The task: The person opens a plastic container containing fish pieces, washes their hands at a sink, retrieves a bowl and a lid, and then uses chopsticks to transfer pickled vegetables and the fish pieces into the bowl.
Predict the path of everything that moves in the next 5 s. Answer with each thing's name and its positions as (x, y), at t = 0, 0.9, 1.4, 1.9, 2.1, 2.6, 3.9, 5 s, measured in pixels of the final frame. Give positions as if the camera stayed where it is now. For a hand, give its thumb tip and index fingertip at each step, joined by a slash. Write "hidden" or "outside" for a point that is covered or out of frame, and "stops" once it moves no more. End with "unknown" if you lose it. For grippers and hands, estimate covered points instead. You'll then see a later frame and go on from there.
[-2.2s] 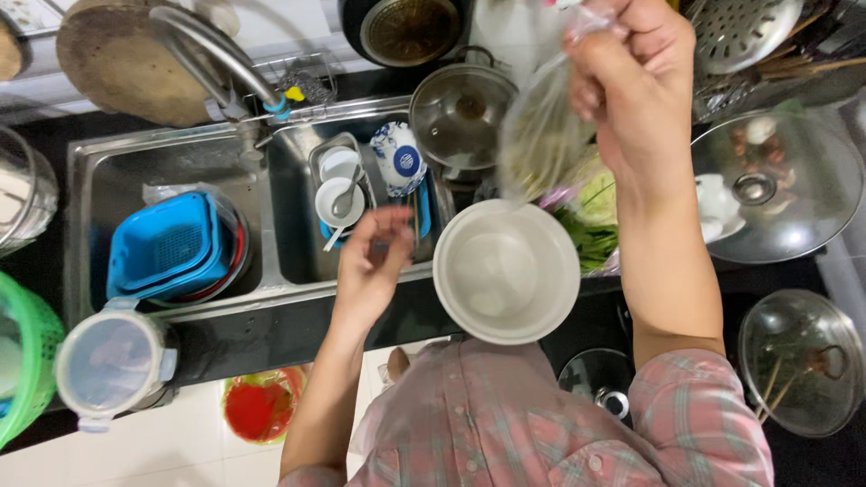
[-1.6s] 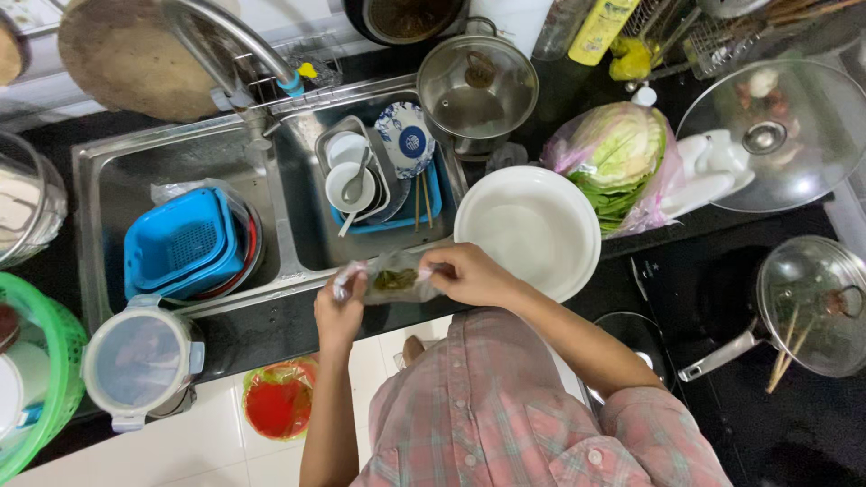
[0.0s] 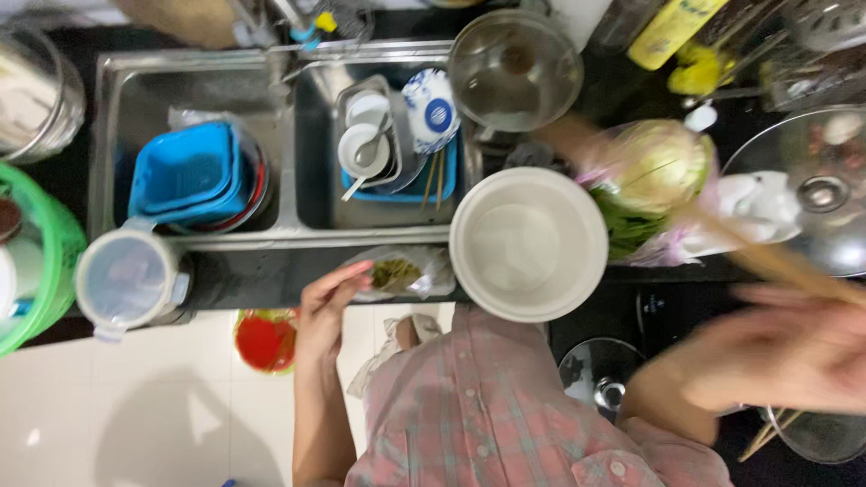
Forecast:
clear plastic bag of pickled vegetables: (399, 275) (409, 266) (410, 259) (413, 264) (413, 263) (404, 260) stops
pair of long wooden chopsticks: (717, 230) (476, 270) (465, 293) (457, 284) (459, 279) (484, 276) (467, 268) (466, 272)
left hand: (357, 283)/(357, 253) (399, 290)/(400, 262) (378, 269)/(375, 234) (385, 279)/(390, 252) (377, 278)/(383, 251) (355, 278)/(366, 253) (379, 278)/(380, 227) (373, 279)/(378, 229)
right hand: outside (488, 254)/(471, 264) (454, 283)/(454, 274) (440, 277)/(436, 268) (456, 262)/(451, 267) (498, 256)/(478, 265) (476, 254)/(463, 260) (485, 254)/(463, 263)

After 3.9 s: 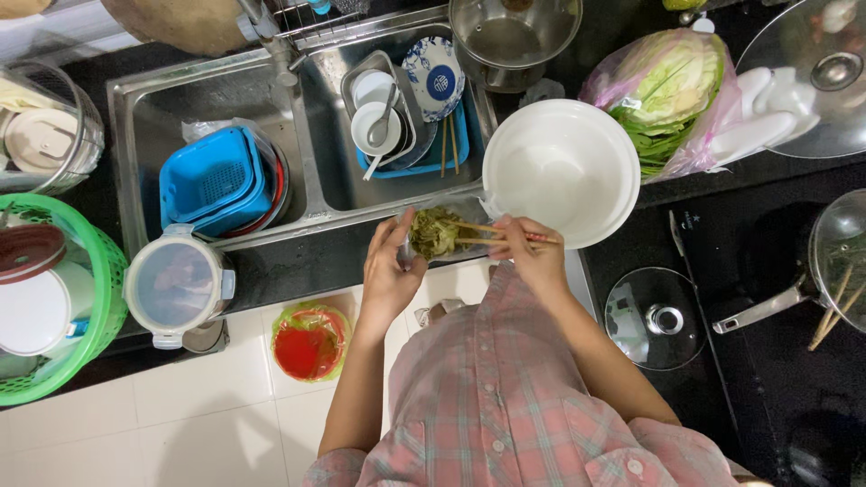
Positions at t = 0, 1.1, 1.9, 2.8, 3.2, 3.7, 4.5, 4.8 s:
clear plastic bag of pickled vegetables: (444, 233) (443, 235) (476, 212) (472, 226) (463, 234) (458, 233) (466, 237) (468, 239)
pair of long wooden chopsticks: (501, 235) (499, 241) (578, 223) (626, 213) (607, 219) (620, 236) (523, 251) (529, 257)
clump of pickled greens: (434, 231) (436, 234) (485, 192) (555, 195) (543, 203) (542, 193) stops
left hand: (418, 261)/(411, 210) (414, 262)/(408, 213) (463, 215)/(460, 152) (445, 243)/(443, 192) (428, 249)/(428, 209) (419, 255)/(423, 214) (436, 273)/(440, 228) (433, 271)/(437, 225)
right hand: (508, 219)/(495, 229) (516, 219)/(495, 233) (612, 206)/(575, 215) (644, 197)/(623, 204) (618, 202)/(602, 211) (627, 221)/(614, 221) (511, 239)/(508, 237) (527, 238)/(519, 243)

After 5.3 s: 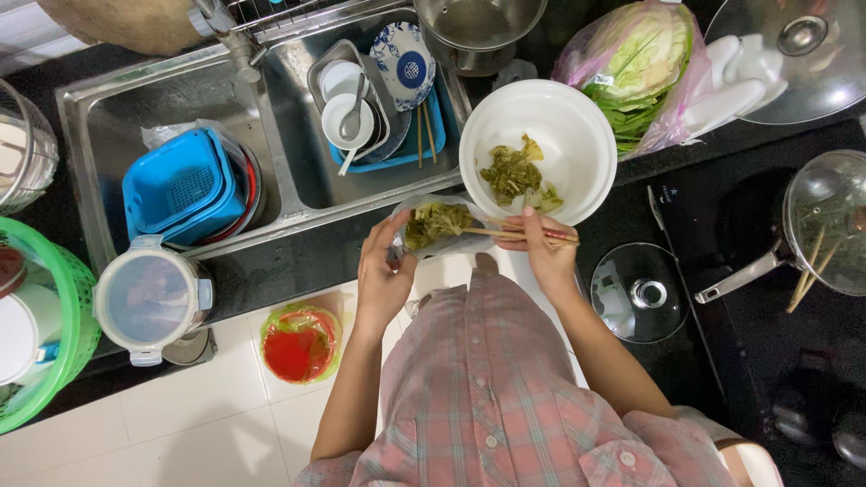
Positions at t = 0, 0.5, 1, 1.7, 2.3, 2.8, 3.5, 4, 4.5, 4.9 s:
clear plastic bag of pickled vegetables: (440, 227) (454, 215) (463, 216) (434, 228) stops
pair of long wooden chopsticks: (517, 234) (551, 221) (630, 203) (600, 191) (574, 174) (558, 200) (591, 190) (586, 194) (629, 196) (639, 197)
clump of pickled greens: (441, 222) (452, 205) (552, 155) (546, 166) (539, 161) hidden hidden hidden hidden hidden
left hand: (408, 257)/(407, 211) (424, 224)/(423, 174) (434, 222)/(434, 173) (393, 255)/(391, 214) (390, 257)/(386, 219) (392, 250)/(387, 218) (399, 253)/(390, 218) stops
right hand: (529, 210)/(507, 222) (572, 199)/(547, 209) (665, 189)/(637, 191) (609, 182)/(591, 185) (576, 166)/(567, 169) (555, 193)/(547, 198) (598, 172)/(587, 182) (583, 178)/(578, 190) (679, 176)/(654, 187) (695, 178)/(667, 191)

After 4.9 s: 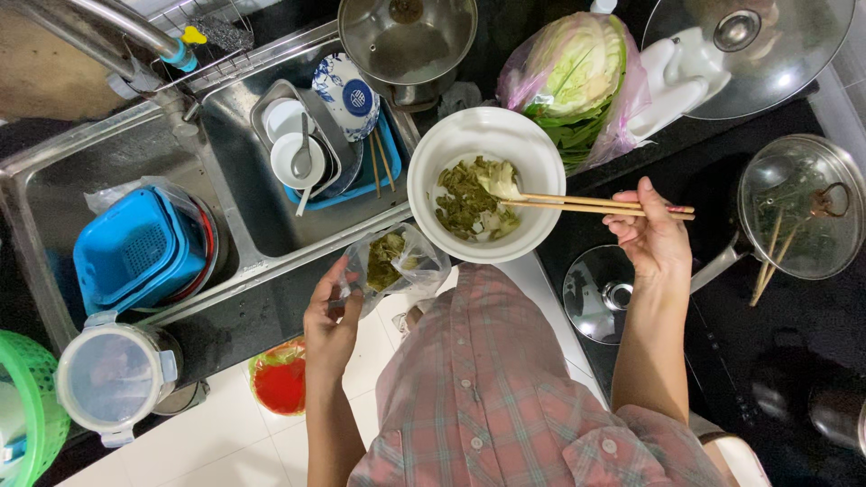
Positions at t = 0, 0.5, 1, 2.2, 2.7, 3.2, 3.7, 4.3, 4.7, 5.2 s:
clear plastic bag of pickled vegetables: (394, 264) (394, 261) (392, 264) (394, 257) (324, 282) (352, 259) stops
pair of long wooden chopsticks: (595, 206) (560, 193) (523, 201) (551, 225) (552, 220) (556, 210) (577, 216) (500, 206) (405, 246) (439, 209)
round clip-lock plastic lid: (110, 379) (110, 379) (110, 379) (110, 379) (110, 379) (110, 379) (110, 379) (123, 349) (115, 365) (259, 300)
clump of pickled greens: (470, 204) (472, 200) (471, 201) (445, 210) stops
left hand: (359, 293)/(347, 258) (358, 293)/(345, 258) (358, 292)/(336, 256) (413, 268)/(361, 230) (300, 282)/(272, 247) (308, 292)/(303, 277) (242, 316)/(208, 318) (137, 389)/(131, 400) (132, 404)/(119, 417) (267, 351)/(259, 348)
right hand: (646, 183)/(622, 197) (553, 186)/(549, 187) (529, 192)/(523, 193) (541, 210)/(538, 214) (560, 208)/(553, 209) (553, 192)/(552, 191) (586, 203)/(580, 210) (565, 190)/(533, 209) (442, 198)/(420, 229) (468, 159)/(451, 190)

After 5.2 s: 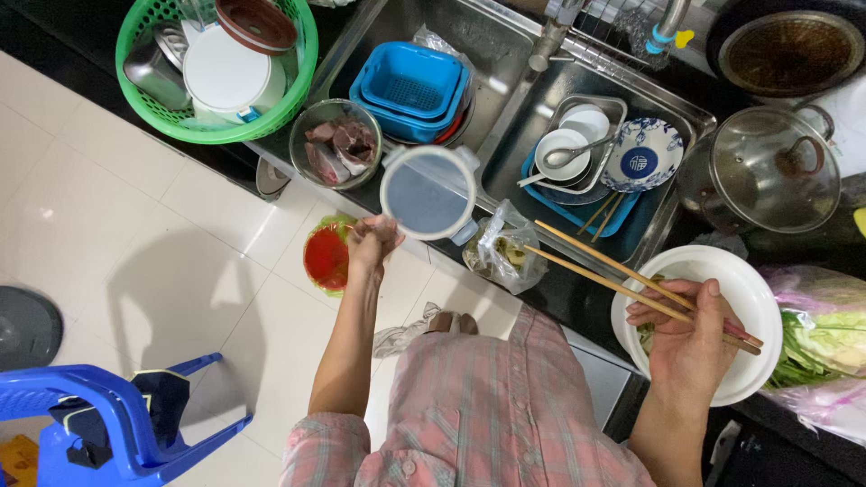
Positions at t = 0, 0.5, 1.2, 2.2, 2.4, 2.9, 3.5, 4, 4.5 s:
pair of long wooden chopsticks: (643, 289) (679, 296) (683, 341) outside outside outside (600, 416) (592, 384) (596, 376)
round clear container of fish pieces: (336, 143) (336, 143) (352, 129) (492, 300) (556, 367) (581, 323) (583, 301) (599, 303) (600, 308)
raw fish steak: (353, 141) (353, 141) (369, 134) (468, 306) (527, 376) (565, 328) (574, 307) (589, 305) (613, 317)
left hand: (386, 225)/(382, 218) (382, 224)/(377, 222) (337, 168)/(328, 157) (401, 287)/(433, 244) (472, 337)/(507, 299) (514, 311)/(532, 287) (518, 306)/(526, 274) (529, 311)/(526, 274) (533, 319)/(534, 282)
right hand: (718, 287)/(671, 290) (750, 312)/(706, 310) (742, 376)/(703, 364) outside outside outside (620, 433)/(605, 417) (614, 402)/(595, 385) (624, 387)/(596, 373)

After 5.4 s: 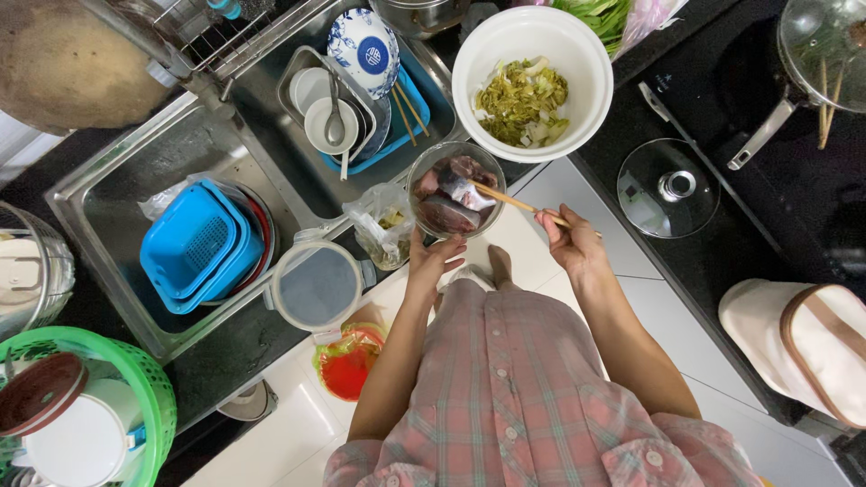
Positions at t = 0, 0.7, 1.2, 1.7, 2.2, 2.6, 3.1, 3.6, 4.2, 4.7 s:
pair of long wooden chopsticks: (530, 210) (536, 207) (528, 204) (529, 199) (517, 195) (519, 207) (512, 184) (536, 166) (579, 89) (573, 73)
raw fish steak: (465, 184) (465, 186) (461, 192) (460, 189) (454, 185) (451, 186) (449, 185) (472, 164) (518, 91) (506, 85)
right hand: (565, 204)/(549, 211) (574, 194)/(556, 204) (566, 195)/(549, 205) (569, 190)/(552, 201) (546, 167)/(526, 185) (523, 204)/(519, 198) (549, 171)/(525, 180) (583, 166)/(570, 167) (623, 66)/(593, 83) (594, 48)/(574, 71)

